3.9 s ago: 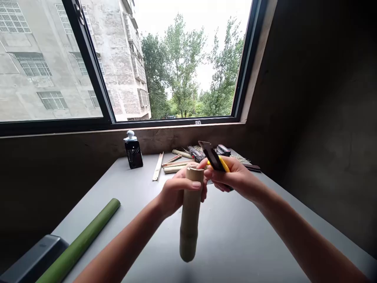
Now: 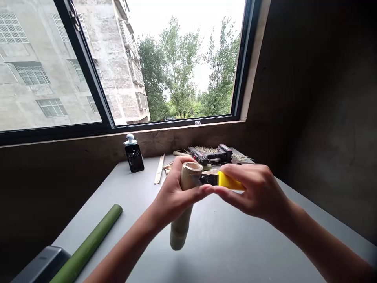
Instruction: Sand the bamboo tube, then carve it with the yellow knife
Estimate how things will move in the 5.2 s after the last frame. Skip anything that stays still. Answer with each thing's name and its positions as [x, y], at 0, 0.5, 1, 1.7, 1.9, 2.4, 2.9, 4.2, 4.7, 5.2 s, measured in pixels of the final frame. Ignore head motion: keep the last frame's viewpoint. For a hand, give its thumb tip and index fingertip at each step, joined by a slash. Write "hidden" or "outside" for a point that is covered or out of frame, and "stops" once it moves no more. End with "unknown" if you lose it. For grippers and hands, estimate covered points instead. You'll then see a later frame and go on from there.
pale bamboo tube: [184, 206] [187, 216] [176, 201] [178, 209] [178, 217] [182, 218] [179, 210] [185, 218] [185, 216] [196, 221]
yellow utility knife: [223, 180] [221, 178] [228, 163] [218, 180] [218, 180] [217, 177] [229, 166] [216, 176] [216, 169] [226, 165]
left hand: [214, 188]/[198, 169] [211, 178]/[198, 171] [201, 171]/[188, 165] [210, 189]/[196, 167] [210, 184]/[196, 168] [206, 176]/[192, 169] [211, 180]/[195, 165] [209, 177]/[192, 168] [201, 170]/[192, 165] [219, 182]/[212, 182]
right hand: [212, 189]/[231, 189] [211, 184]/[227, 184] [217, 170]/[230, 175] [209, 188]/[225, 188] [209, 187]/[227, 190] [207, 184]/[221, 182] [220, 173]/[235, 179] [207, 181]/[223, 181] [208, 179]/[201, 161] [215, 174]/[214, 173]

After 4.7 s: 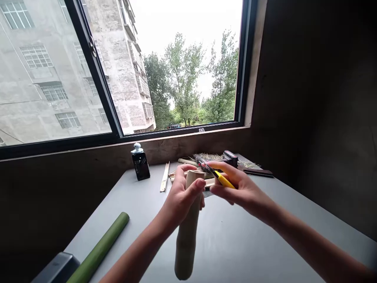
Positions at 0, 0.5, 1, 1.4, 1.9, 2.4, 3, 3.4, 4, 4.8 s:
pale bamboo tube: [189, 223] [200, 228] [185, 218] [186, 223] [183, 221] [176, 215] [179, 224] [175, 218] [176, 209] [174, 213]
yellow utility knife: [219, 176] [228, 173] [218, 187] [222, 188] [228, 194] [213, 184] [217, 184] [211, 178] stops
left hand: [203, 178]/[195, 172] [222, 189]/[215, 189] [218, 192]/[202, 174] [216, 189]/[205, 178] [221, 196]/[203, 181] [205, 178]/[192, 172] [208, 179]/[199, 177] [202, 174]/[192, 176] [205, 178]/[192, 170] [205, 180]/[192, 172]
right hand: [210, 186]/[204, 169] [217, 181]/[217, 180] [214, 198]/[216, 193] [218, 198]/[221, 192] [227, 204]/[242, 213] [223, 195]/[209, 179] [218, 193]/[215, 180] [210, 186]/[214, 174] [213, 185]/[216, 181] [210, 187]/[216, 187]

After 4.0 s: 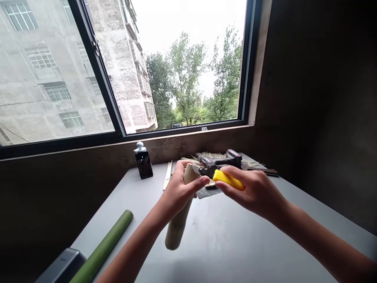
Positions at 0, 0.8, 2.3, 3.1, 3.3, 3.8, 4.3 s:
yellow utility knife: [219, 176] [217, 178] [208, 175] [217, 178] stops
left hand: [210, 177]/[197, 169] [210, 178]/[197, 170] [203, 175]/[193, 176] [211, 178]/[200, 172] stops
right hand: [218, 183]/[221, 180] [215, 186]/[221, 185] [207, 176]/[216, 175] [215, 184]/[228, 184] [215, 184]/[226, 184] stops

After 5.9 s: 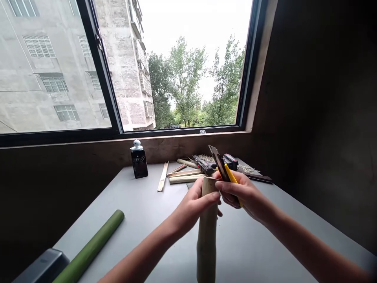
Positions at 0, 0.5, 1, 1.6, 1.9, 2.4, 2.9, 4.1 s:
pale bamboo tube: [207, 228] [187, 210] [187, 211] [186, 210] [190, 209] [186, 210] [189, 215] [190, 215]
yellow utility knife: [225, 175] [222, 180] [220, 183] [217, 180] [223, 167] [221, 181] stops
left hand: [222, 192]/[218, 187] [210, 181]/[200, 168] [213, 181]/[203, 175] [208, 177]/[198, 173] [209, 177]/[200, 179] [211, 183]/[197, 174] [211, 181]/[202, 178] [213, 181]/[203, 178]
right hand: [216, 182]/[216, 183] [219, 188]/[224, 187] [216, 192]/[225, 188] [213, 187]/[225, 185] [219, 172]/[228, 171] [215, 188]/[231, 190] [213, 189]/[230, 190] [216, 187]/[233, 189]

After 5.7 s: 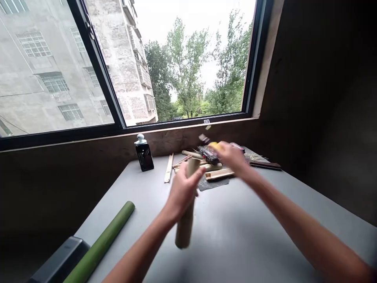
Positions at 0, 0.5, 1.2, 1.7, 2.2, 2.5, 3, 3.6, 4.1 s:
pale bamboo tube: [187, 204] [186, 196] [179, 192] [179, 193] [180, 191] [184, 198] [186, 196] [182, 196] [184, 200]
yellow utility knife: [213, 145] [214, 158] [211, 165] [210, 165] [208, 164] [206, 167] [228, 145] [212, 160] [208, 173]
left hand: [208, 167]/[200, 170] [202, 164]/[196, 167] [202, 166]/[191, 161] [201, 164]/[192, 163] [200, 163]/[190, 163] [199, 165]/[191, 168] [195, 167]/[194, 167] [187, 164]/[188, 165] [192, 167]/[192, 167]
right hand: [215, 147]/[224, 155] [208, 161]/[224, 167] [205, 170]/[221, 172] [204, 172]/[220, 172] [202, 168]/[216, 170] [199, 170]/[212, 172] [224, 146]/[234, 156] [206, 162]/[207, 165] [204, 179]/[201, 168]

